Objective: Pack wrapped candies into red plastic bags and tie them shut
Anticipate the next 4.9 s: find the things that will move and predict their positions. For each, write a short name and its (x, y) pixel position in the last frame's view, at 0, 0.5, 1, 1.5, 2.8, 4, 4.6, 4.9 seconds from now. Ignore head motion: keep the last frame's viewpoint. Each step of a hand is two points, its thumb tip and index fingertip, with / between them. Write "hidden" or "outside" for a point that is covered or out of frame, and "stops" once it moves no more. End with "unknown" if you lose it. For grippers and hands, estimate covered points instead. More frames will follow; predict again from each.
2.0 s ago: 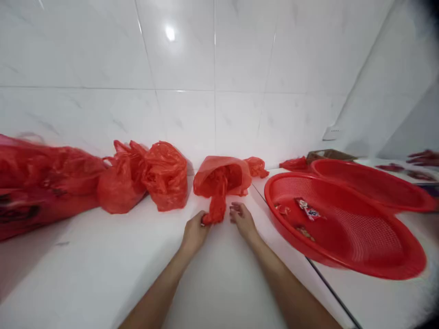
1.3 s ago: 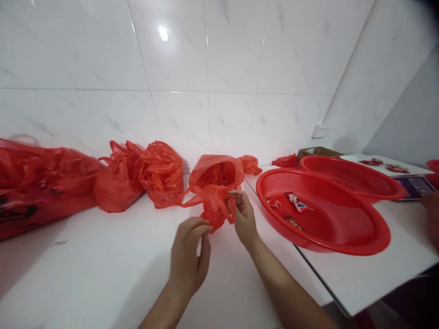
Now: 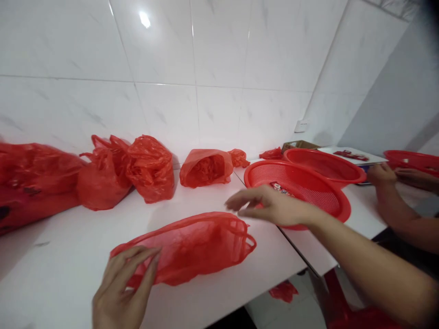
red plastic bag: (189, 249) (206, 252) (222, 255) (217, 252) (220, 251) (218, 255) (211, 256) (209, 264)
green wrapped candy: hidden (256, 193) (246, 182) (204, 240) stops
red wrapped candy: (260, 191) (260, 191) (260, 191) (260, 191) (260, 191) (260, 191) (260, 191) (242, 256)
red and white wrapped candy: (280, 189) (280, 189) (280, 189) (280, 189) (277, 182) (225, 245) (225, 245) (225, 251)
dark red and gold wrapped candy: (276, 207) (276, 207) (276, 207) (276, 207) hidden hidden (218, 262) (213, 266)
right hand: (241, 212)/(226, 207) (257, 194)/(258, 192) (251, 177)/(248, 176) (229, 235)/(219, 228) (276, 180)/(273, 178) unknown

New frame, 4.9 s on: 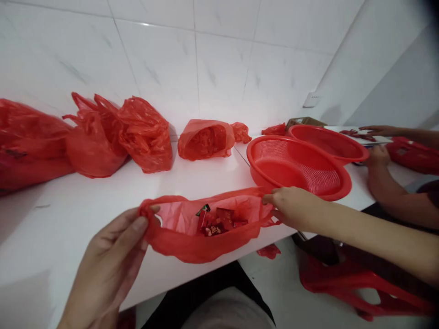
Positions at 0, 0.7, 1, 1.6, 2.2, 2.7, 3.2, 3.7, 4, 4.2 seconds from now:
red plastic bag: (209, 227) (188, 176) (177, 185) (181, 199) (198, 203) (186, 205) (189, 195) stops
left hand: (151, 216)/(154, 208) (73, 72)/(91, 89) (170, 131)/(169, 107) (179, 142)/(179, 166) (179, 168)/(187, 162) (146, 202)/(152, 211) (169, 174)/(172, 179) (173, 180)/(173, 184) (171, 185)/(171, 188) (165, 186)/(167, 190)
right hand: (276, 204)/(268, 207) (249, 115)/(250, 105) (189, 110)/(190, 96) (190, 148)/(185, 142) (189, 167)/(179, 169) (218, 171)/(218, 178) (202, 171)/(202, 174) (208, 173)/(209, 176) (213, 173)/(212, 176) (217, 170)/(214, 173)

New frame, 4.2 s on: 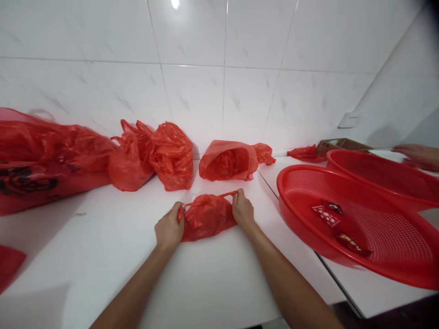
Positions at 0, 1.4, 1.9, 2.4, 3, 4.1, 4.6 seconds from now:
red plastic bag: (207, 217) hidden (110, 232) (117, 203) stops
red plastic bag: hidden hidden hidden hidden (223, 165) (234, 244) (224, 231)
right hand: (237, 194)/(234, 196) (226, 200)/(229, 197) (226, 211)/(226, 209) (229, 176)/(224, 172) (225, 170)/(225, 164) (289, 180)/(287, 172) (298, 206)/(289, 197)

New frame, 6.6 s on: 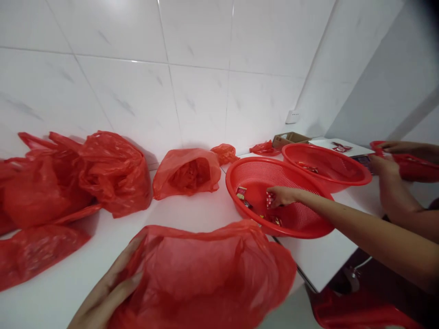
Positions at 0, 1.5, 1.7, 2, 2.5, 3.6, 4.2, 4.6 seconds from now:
red plastic bag: (206, 277) hidden (187, 259) (188, 273) (191, 272) (193, 265) (186, 264) (187, 265)
red candy with white dots: (270, 198) (187, 257) stops
red candy with gold lettering: (276, 220) hidden (263, 199) (225, 229) (209, 275) stops
black and white wrapped candy: (247, 205) hidden (253, 193) (209, 212) (180, 280) stops
small red and gold candy: (241, 192) (241, 192) (241, 192) (242, 192) (243, 192) (226, 204) (194, 274) (194, 274)

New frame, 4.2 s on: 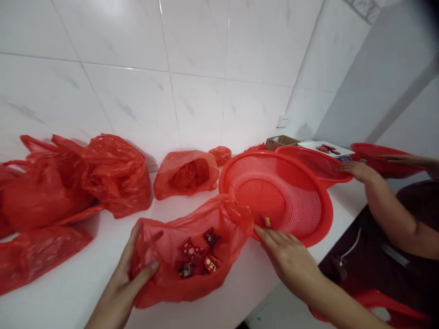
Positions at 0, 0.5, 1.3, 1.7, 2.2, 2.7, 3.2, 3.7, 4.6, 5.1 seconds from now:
red plastic bag: (192, 253) (189, 249) (190, 248) (179, 228) (157, 228) (165, 261) (162, 250) (173, 257) (180, 237) (180, 234)
red plastic colander basket: (276, 197) (276, 194) (292, 170) stops
left hand: (158, 253)/(140, 224) (150, 257)/(135, 229) (124, 299)/(125, 299) outside/(21, 225) outside (146, 212)/(158, 229) (148, 273)/(161, 265) (134, 252)/(165, 226) (148, 228)/(152, 230) (148, 232)/(151, 232)
right hand: (269, 240)/(254, 224) (257, 210)/(248, 198) (232, 222)/(227, 203) (228, 152)/(229, 149) (206, 165)/(201, 145) (80, 217)/(66, 190) (147, 240)/(137, 233) (156, 247)/(164, 253) (181, 217)/(185, 215) (191, 209)/(193, 209)

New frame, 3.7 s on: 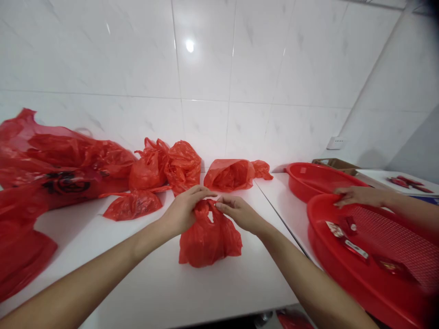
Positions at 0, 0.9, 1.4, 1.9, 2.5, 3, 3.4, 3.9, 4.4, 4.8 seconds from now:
red plastic bag: (209, 238) (213, 229) (212, 229) (207, 226) (199, 242) (102, 233) stops
red plastic bag: hidden hidden hidden hidden hidden (230, 179) (238, 175) (231, 207) (231, 220) (247, 235)
crumpled red plastic bag: hidden hidden hidden hidden hidden hidden (229, 175) (218, 202) (201, 225) (223, 215)
left hand: (200, 209)/(219, 199) (199, 206)/(201, 209) (196, 211)/(197, 213) (182, 214)/(184, 216) (198, 225)/(197, 222) (178, 221)/(183, 217) (230, 193)/(228, 184) (213, 195)/(213, 195) (205, 209)/(193, 192) (220, 234)/(222, 230)
right hand: (215, 206)/(216, 215) (221, 206)/(224, 207) (228, 205)/(229, 206) (241, 204)/(236, 203) (239, 197)/(238, 196) (228, 184)/(226, 179) (247, 180)/(246, 176) (235, 233)/(227, 222) (238, 231)/(233, 219) (254, 233)/(250, 234)

